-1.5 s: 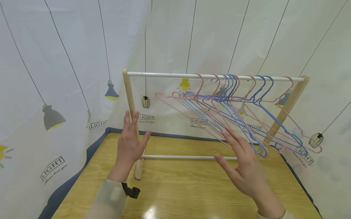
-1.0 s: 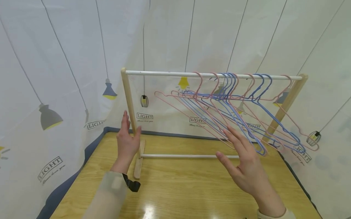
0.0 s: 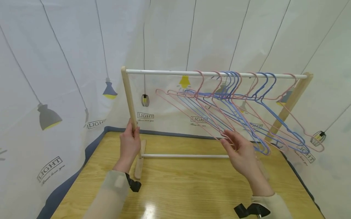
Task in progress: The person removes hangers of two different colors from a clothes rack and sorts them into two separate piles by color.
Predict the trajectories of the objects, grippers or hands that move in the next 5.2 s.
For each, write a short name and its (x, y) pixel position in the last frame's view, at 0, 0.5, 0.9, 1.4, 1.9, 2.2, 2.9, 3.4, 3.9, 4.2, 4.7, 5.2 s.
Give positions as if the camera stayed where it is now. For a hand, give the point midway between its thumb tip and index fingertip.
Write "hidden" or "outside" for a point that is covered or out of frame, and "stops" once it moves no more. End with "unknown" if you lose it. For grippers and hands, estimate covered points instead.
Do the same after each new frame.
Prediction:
pink wire hanger: (196, 96) (195, 96) (195, 97) (199, 91) (208, 96) (205, 116) (192, 173) (184, 196) stops
right hand: (220, 134) (218, 135) (221, 133) (228, 128) (241, 140) (241, 154) (227, 195) (221, 209) (221, 211) (224, 198) (246, 156) (239, 134)

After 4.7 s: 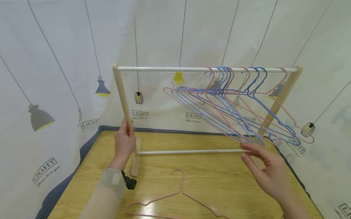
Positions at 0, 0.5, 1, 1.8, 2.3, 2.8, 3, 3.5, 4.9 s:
pink wire hanger: (207, 91) (207, 91) (205, 91) (207, 89) (212, 95) (199, 145) (194, 161) (182, 190) (183, 190)
right hand: (239, 150) (232, 129) (228, 130) (231, 126) (242, 136) (234, 174) (229, 188) (219, 203) (253, 142)

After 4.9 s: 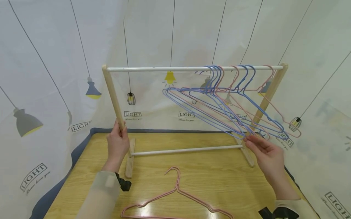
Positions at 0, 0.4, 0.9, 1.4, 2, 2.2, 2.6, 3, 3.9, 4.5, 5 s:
blue wire hanger: (206, 91) (206, 91) (200, 91) (208, 85) (217, 114) (215, 135) (224, 161) (233, 168) (231, 176) stops
right hand: (244, 138) (233, 129) (226, 125) (234, 120) (248, 150) (249, 170) (260, 192) (268, 195) (261, 171) (251, 138) (238, 134)

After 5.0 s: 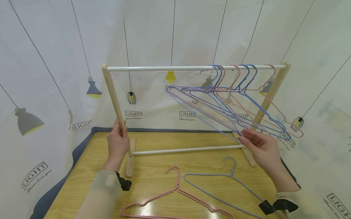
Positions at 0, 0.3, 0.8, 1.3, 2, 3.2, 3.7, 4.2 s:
blue wire hanger: (210, 91) (209, 91) (204, 93) (219, 81) (213, 137) hidden (233, 175) (233, 175)
right hand: (238, 134) (232, 132) (241, 126) (252, 119) (250, 167) unknown

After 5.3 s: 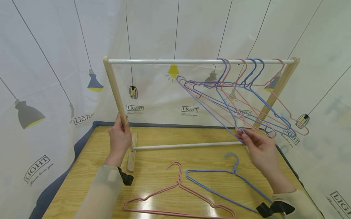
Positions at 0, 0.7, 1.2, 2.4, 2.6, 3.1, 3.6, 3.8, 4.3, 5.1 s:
blue wire hanger: (216, 86) (213, 86) (222, 84) (227, 158) (231, 164) (235, 172) (232, 171) stops
right hand: (239, 131) (248, 126) (258, 126) (268, 190) (269, 195) (274, 201) (269, 181) (266, 163) (259, 133) (244, 126)

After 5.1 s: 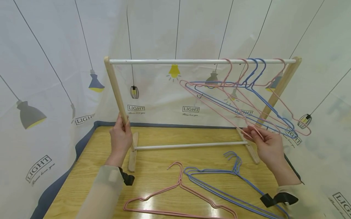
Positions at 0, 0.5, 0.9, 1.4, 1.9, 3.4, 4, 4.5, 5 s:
pink wire hanger: (222, 86) (219, 88) (233, 75) (209, 115) (191, 159) (180, 180) stops
right hand: (246, 127) (251, 124) (259, 121) (245, 151) (227, 184) (252, 154) (263, 132) (260, 128) (265, 123)

